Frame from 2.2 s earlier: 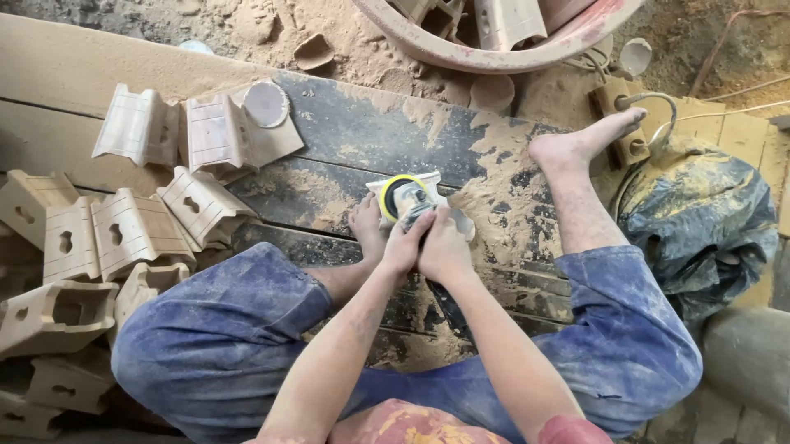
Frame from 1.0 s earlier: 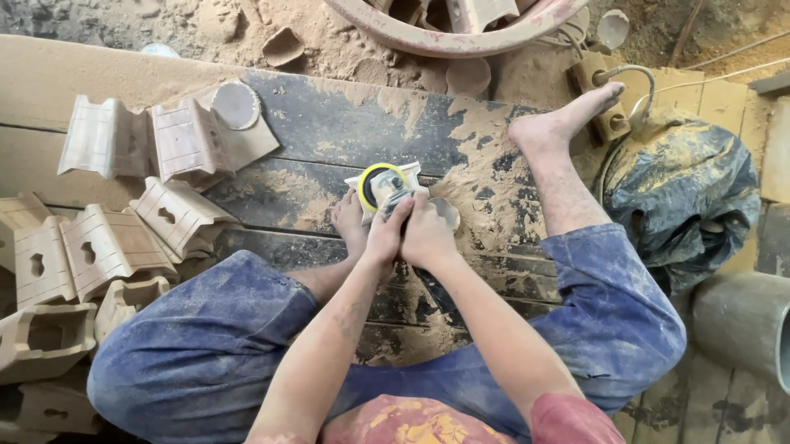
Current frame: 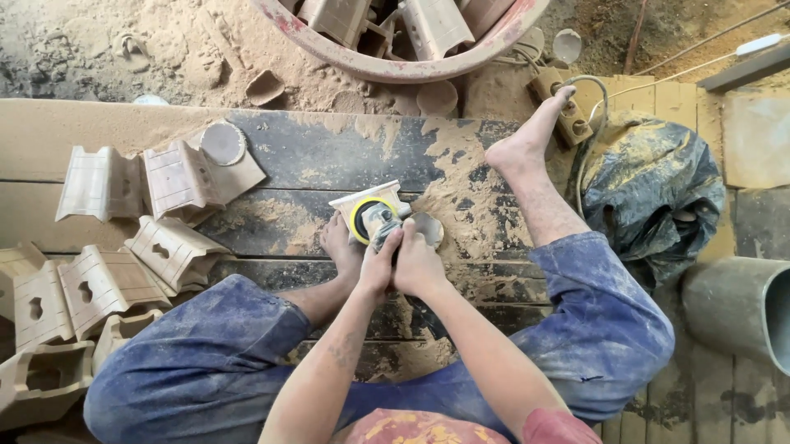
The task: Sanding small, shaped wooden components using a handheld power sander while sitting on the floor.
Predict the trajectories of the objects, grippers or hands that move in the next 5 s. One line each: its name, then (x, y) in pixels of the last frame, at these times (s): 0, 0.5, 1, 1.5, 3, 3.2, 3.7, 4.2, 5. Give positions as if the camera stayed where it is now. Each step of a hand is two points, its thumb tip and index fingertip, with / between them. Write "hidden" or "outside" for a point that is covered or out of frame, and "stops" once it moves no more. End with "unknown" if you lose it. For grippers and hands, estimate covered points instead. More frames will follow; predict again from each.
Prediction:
blue power sander with yellow pad: (388, 238) (458, 235) (433, 221) (347, 223) (385, 207) (371, 218) (377, 221) (376, 225) (371, 197)
shaped wooden block with keyhole: (368, 207) (378, 209) (360, 202) (321, 193) stops
left hand: (406, 226)/(406, 227) (380, 244)/(373, 198) (362, 211)/(357, 187) (364, 189)/(362, 217) (404, 191)/(405, 204) (378, 197)/(376, 203) (397, 208)/(398, 217) (392, 212)/(396, 223) (388, 176)/(391, 196)
right hand: (395, 254)/(405, 227) (441, 245)/(480, 219) (416, 238)/(451, 206) (349, 240)/(360, 211) (391, 216)/(403, 201) (377, 227)/(387, 212) (384, 235)/(395, 209) (384, 237)/(393, 215) (377, 203)/(387, 185)

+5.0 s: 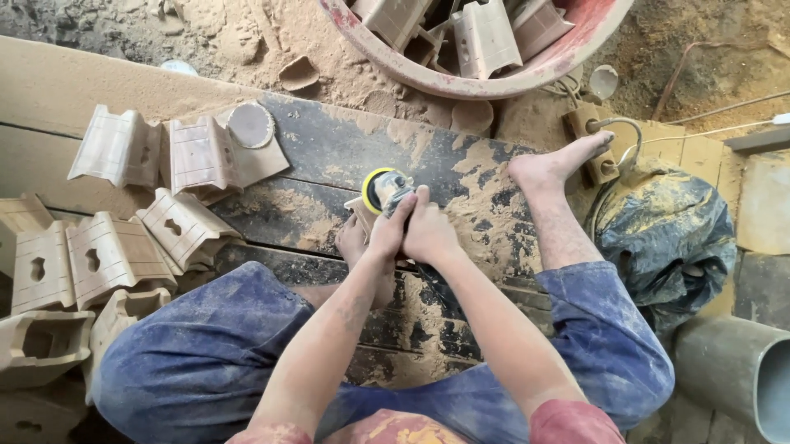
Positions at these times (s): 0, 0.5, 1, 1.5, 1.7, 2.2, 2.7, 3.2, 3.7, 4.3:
blue power sander with yellow pad: (400, 207) (407, 222) (471, 236) (485, 260) (474, 252) (383, 223) (415, 203) (428, 208) (437, 218) (415, 229)
shaped wooden block with keyhole: (372, 212) (372, 212) (397, 220) (397, 214) (394, 213) (385, 210) stops
left hand: (422, 191)/(418, 209) (431, 213)/(426, 224) (424, 244)/(399, 225) (384, 213)/(387, 190) (384, 213)/(379, 194) (386, 196)/(382, 211) (439, 191)/(435, 207) (448, 203)/(440, 209) (460, 210)/(452, 222) (437, 222)/(436, 229)
right hand: (407, 216)/(418, 198) (414, 238)/(427, 220) (458, 252)/(495, 225) (474, 264)/(473, 252) (456, 252)/(477, 235) (381, 249)/(402, 214) (420, 214)/(434, 199) (425, 229)/(448, 209) (436, 231)/(455, 216) (422, 245)/(437, 226)

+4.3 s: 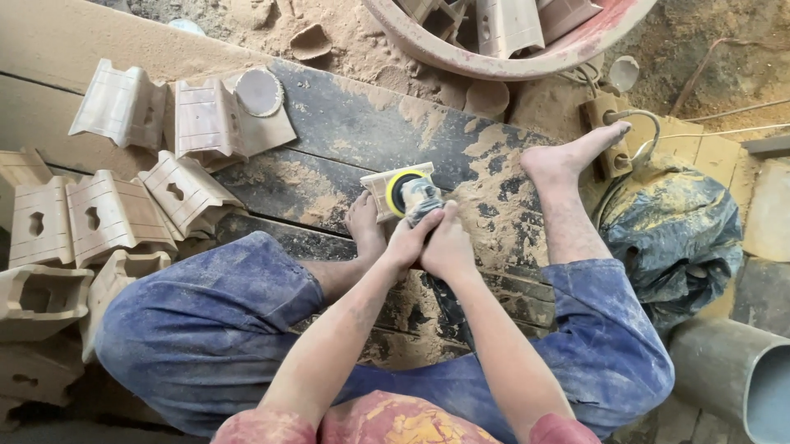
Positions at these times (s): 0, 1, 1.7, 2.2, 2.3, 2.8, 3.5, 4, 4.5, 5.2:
blue power sander with yellow pad: (423, 212) (427, 202) (418, 217) (489, 231) (484, 231) (390, 213) (409, 204) (415, 207) (424, 216) (428, 217)
shaped wooden block with keyhole: (393, 191) (393, 191) (393, 191) (408, 198) (402, 199) (391, 200) stops
left hand: (446, 207)/(444, 214) (453, 198)/(448, 208) (438, 213)/(432, 220) (400, 211)/(399, 176) (390, 198)/(388, 180) (422, 200)/(403, 227) (435, 193)/(427, 210) (441, 200)/(434, 212) (448, 214)/(443, 225) (452, 217)/(444, 227)
right hand: (429, 229)/(445, 211) (434, 218)/(449, 202) (421, 236)/(441, 212) (468, 245)/(514, 225) (462, 247)/(506, 224) (385, 237)/(409, 209) (418, 212)/(430, 199) (423, 216)/(433, 208) (430, 230)/(444, 217) (439, 234)/(451, 218)

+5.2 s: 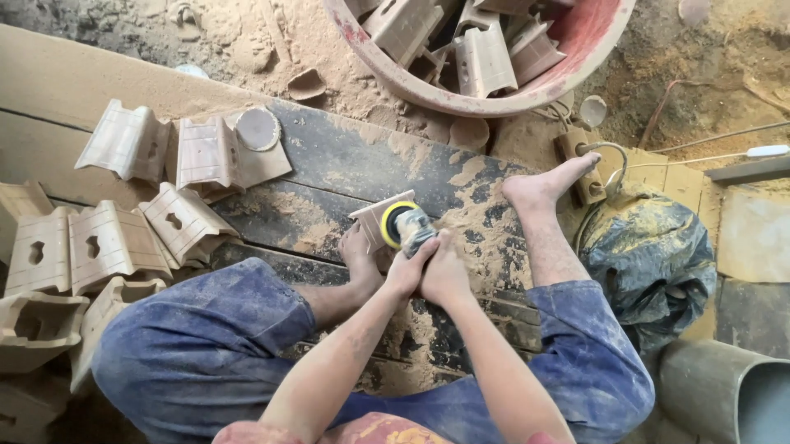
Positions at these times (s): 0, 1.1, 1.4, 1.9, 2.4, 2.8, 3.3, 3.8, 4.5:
blue power sander with yellow pad: (417, 241) (478, 250) (411, 232) (421, 220) (408, 235) (477, 248) (471, 258) (462, 260) (470, 268)
shaped wooden block with keyhole: (380, 220) (395, 217) (376, 220) (376, 220) (376, 220) (392, 211) (217, 142) (179, 150) (179, 150)
shaped wooden block with keyhole: (188, 222) (188, 222) (188, 222) (188, 222) (188, 222) (188, 222) (188, 222) (188, 222) (248, 268)
left hand: (440, 239)/(433, 250) (388, 247)/(374, 198) (394, 250)/(365, 244) (437, 216)/(430, 233) (425, 233)/(423, 248) (408, 238)/(392, 192) (238, 148)/(174, 106) (134, 166)/(104, 171) (288, 275)/(233, 261)
right hand: (428, 256)/(439, 241) (459, 263)/(499, 244) (401, 255)/(427, 225) (426, 237)/(442, 218) (410, 256)/(427, 239) (458, 258)/(500, 239) (453, 274)/(501, 253) (442, 277)/(484, 259) (447, 287)/(491, 262)

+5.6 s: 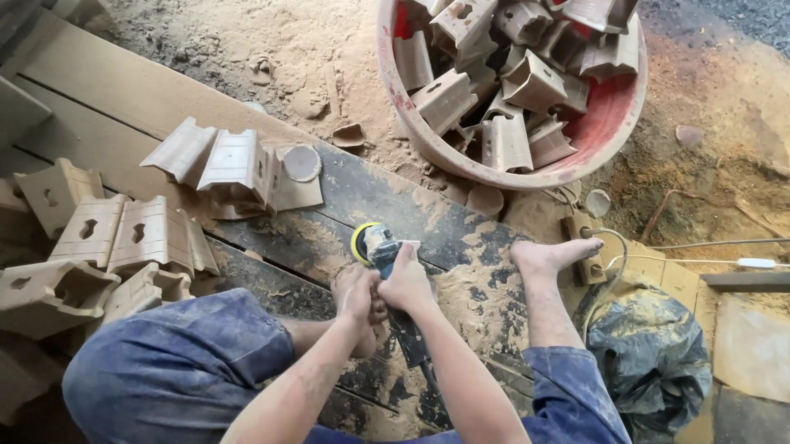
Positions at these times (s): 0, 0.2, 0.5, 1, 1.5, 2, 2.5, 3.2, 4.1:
blue power sander with yellow pad: (388, 260) (386, 255) (420, 250) (419, 252) (418, 264) (416, 269) (422, 266) (394, 255) (402, 246)
shaped wooden block with keyhole: (350, 239) (371, 229) stops
left hand: (390, 277)/(386, 285) (402, 246)/(376, 277) (435, 244)/(426, 259) (434, 250)/(428, 263) (434, 259)/(428, 272) (430, 265)/(422, 277) (436, 262)/(429, 275) (406, 249)/(409, 258) (415, 242)/(415, 254)
right hand: (381, 280)/(403, 254) (387, 274)/(407, 255) (417, 267)/(436, 254) (418, 268)/(436, 256) (419, 282)/(437, 267) (418, 284)/(437, 267) (427, 279)/(443, 265) (398, 263)/(410, 254) (405, 257)/(417, 248)

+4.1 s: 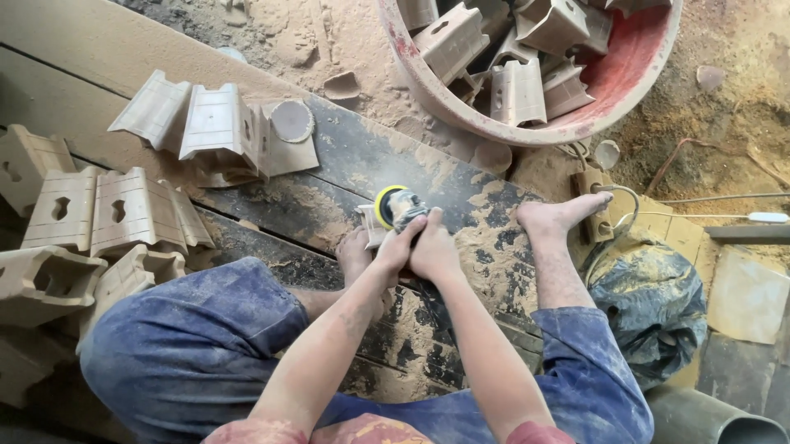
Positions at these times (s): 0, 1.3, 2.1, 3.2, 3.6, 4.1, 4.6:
blue power sander with yellow pad: (410, 221) (476, 272) (403, 219) (434, 225) (415, 236) (407, 245) (398, 233)
shaped wooden block with keyhole: (378, 223) (410, 225) (396, 208) stops
left hand: (424, 216)/(423, 227) (388, 241)/(395, 203) (428, 211)/(414, 228) (460, 219)/(446, 233) (435, 233)/(431, 242) (430, 240)/(425, 249) (419, 224)/(417, 233)
right hand: (416, 235)/(427, 223) (457, 282)/(495, 266) (400, 242)/(419, 222) (439, 237)/(453, 225) (421, 251)/(432, 239) (413, 257)/(425, 242) (410, 241)/(418, 231)

